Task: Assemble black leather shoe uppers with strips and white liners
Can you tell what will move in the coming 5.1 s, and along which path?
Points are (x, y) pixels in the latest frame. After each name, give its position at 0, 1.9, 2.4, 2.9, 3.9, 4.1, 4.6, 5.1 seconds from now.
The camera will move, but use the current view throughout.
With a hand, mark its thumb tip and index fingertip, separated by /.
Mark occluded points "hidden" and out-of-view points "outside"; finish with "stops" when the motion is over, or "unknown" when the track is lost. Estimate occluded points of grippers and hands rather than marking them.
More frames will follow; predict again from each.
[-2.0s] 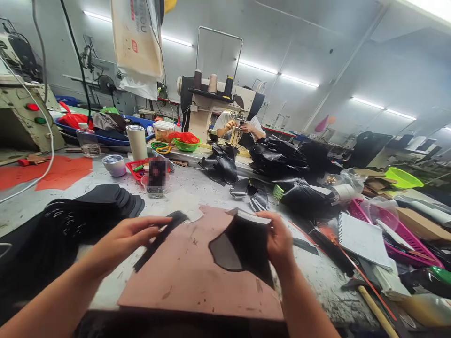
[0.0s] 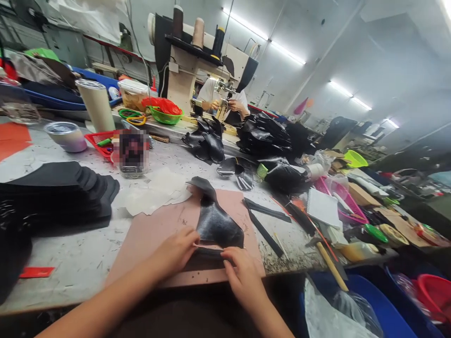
black leather shoe upper: (215, 218) hidden (216, 228) (216, 229) (216, 231) (217, 228) stops
black zipper strip: (209, 253) (221, 261) (223, 266) (220, 264) (222, 267) (220, 263) (224, 262) (224, 263)
left hand: (194, 245)/(198, 250) (182, 272)/(187, 267) (192, 284)/(189, 274) (194, 287)/(190, 273) (199, 289)/(189, 275) (199, 284)/(195, 266) (205, 277)/(201, 256) (213, 283)/(205, 257)

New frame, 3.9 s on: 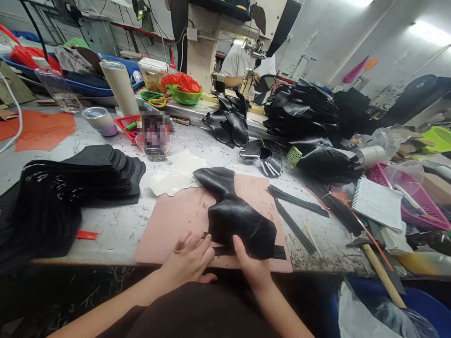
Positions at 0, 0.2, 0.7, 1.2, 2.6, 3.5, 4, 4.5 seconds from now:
black leather shoe upper: (234, 216) (235, 212) (235, 211) (234, 210) (234, 209) (234, 213) (228, 209) (227, 210)
black zipper strip: (240, 252) (238, 248) (242, 248) (242, 248) (244, 247) (220, 236) (207, 229) (205, 230)
left hand: (215, 269)/(207, 255) (216, 264)/(212, 247) (222, 260)/(218, 238) (230, 265)/(223, 240) (235, 273)/(238, 242) (236, 260)/(230, 251) (227, 225)/(221, 218) (227, 226)/(224, 228)
right hand: (235, 239)/(238, 226) (238, 239)/(239, 231) (240, 240)/(241, 237) (240, 242)/(240, 235) (256, 232)/(254, 228) (254, 230)/(251, 221) (243, 239)/(239, 225) (240, 237)/(238, 234)

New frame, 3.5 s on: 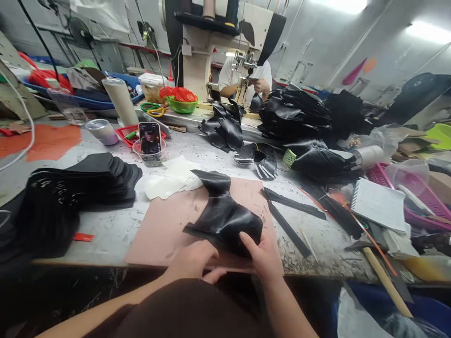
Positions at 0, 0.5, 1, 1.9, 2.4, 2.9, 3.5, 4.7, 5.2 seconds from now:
black zipper strip: (208, 238) (194, 231) (192, 232) (193, 234) (194, 236) (193, 234) (197, 238) (203, 236) (200, 232)
left hand: (223, 262)/(219, 254) (212, 227)/(210, 220) (213, 228)/(212, 230) (219, 243)/(209, 257) (220, 241)/(211, 259) unknown
right hand: (241, 233)/(240, 223) (227, 240)/(226, 227) (225, 239)/(225, 236) (224, 241)/(220, 237) (225, 240)/(221, 234) (224, 241)/(222, 234) (227, 240)/(225, 230) (234, 238)/(234, 227) (233, 238)/(230, 231)

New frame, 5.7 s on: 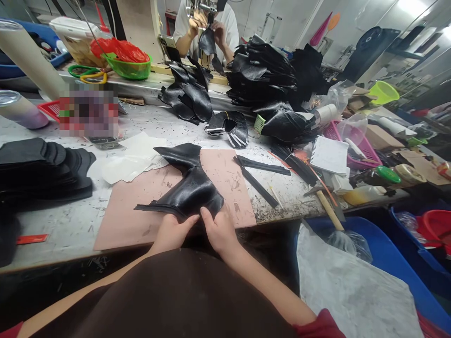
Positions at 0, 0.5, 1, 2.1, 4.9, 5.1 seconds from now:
black leather shoe upper: (192, 185) (191, 184) (190, 185) (191, 186) (213, 178) (210, 179)
black zipper strip: (168, 210) (165, 208) (167, 206) (166, 207) (238, 205) (232, 205)
thin white marking pen: (275, 194) (275, 194) (275, 194) (275, 194) (275, 186) (292, 184)
left hand: (200, 212)/(195, 206) (200, 211)/(197, 211) (206, 217)/(200, 213) (203, 215)/(201, 223) (228, 223)/(229, 226) (224, 225)/(228, 220)
right hand: (203, 208)/(201, 201) (205, 213)/(208, 216) (207, 212)/(209, 216) (206, 214)/(206, 223) (278, 193)/(277, 186) (281, 182)/(281, 184)

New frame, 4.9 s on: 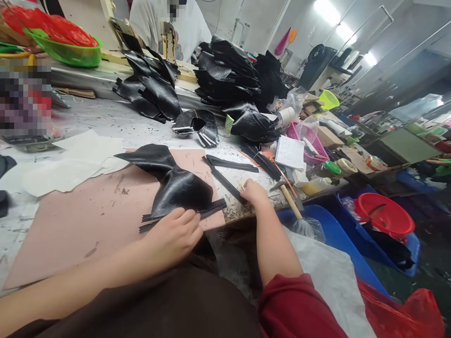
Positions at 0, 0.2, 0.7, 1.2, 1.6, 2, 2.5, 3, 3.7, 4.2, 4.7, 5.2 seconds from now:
black leather shoe upper: (176, 185) (175, 186) (175, 188) (175, 188) (175, 188) (175, 188) (175, 197) (173, 195) (153, 238) (165, 230) (161, 245) (177, 246)
black zipper strip: (194, 214) (194, 213) (189, 212) (189, 212) (189, 212) (189, 212) (178, 236) (192, 217) (103, 204) outside (64, 190) (109, 204)
thin white marking pen: (243, 188) (256, 185) (213, 213) (211, 214) (214, 212) (254, 198) (259, 208) stops
left hand: (190, 232)/(194, 235) (190, 234)/(195, 228) (192, 239)/(194, 233) (193, 237)/(194, 232) (194, 239)/(194, 233) (192, 245)/(203, 228) (152, 211)/(147, 209) (168, 239)/(168, 223) (86, 256)/(105, 253) outside (83, 195)/(80, 189) (129, 224)/(136, 213)
right hand: (247, 194)/(246, 187) (247, 184)/(247, 185) (207, 212)/(204, 218) (205, 211)/(203, 219) (209, 212)/(207, 219) (255, 192)/(259, 192) (174, 236)/(163, 230) (185, 225)/(184, 228) (199, 201)/(192, 197) (124, 187)/(102, 187) (100, 233)/(95, 240) (141, 227)/(147, 224)

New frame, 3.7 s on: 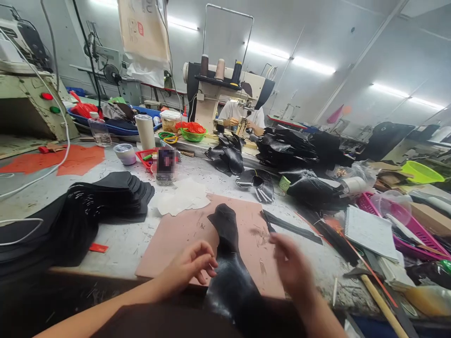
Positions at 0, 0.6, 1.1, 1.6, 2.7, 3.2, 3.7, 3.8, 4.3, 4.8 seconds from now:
black leather shoe upper: (230, 268) (228, 266) (236, 278) (246, 287) (248, 290) (251, 295) stops
black zipper strip: (216, 227) (174, 199) (208, 213) (225, 228) (227, 226) (236, 236) (240, 252) stops
left hand: (212, 259)/(211, 263) (150, 216)/(144, 212) (208, 217)/(207, 213) (228, 247)/(231, 241) (231, 250)/(230, 247) (233, 254)/(230, 257) (233, 256)/(230, 258) (232, 257)/(233, 257) (232, 258)/(231, 262) (235, 259)/(239, 264)
right hand: (282, 248)/(276, 243) (216, 216)/(203, 213) (215, 247)/(212, 250) (232, 253)/(235, 252) (236, 252)/(239, 253) (239, 256)/(245, 259) (240, 252)/(247, 258) (240, 253)/(246, 259) (249, 254)/(252, 260) (247, 252)/(252, 262)

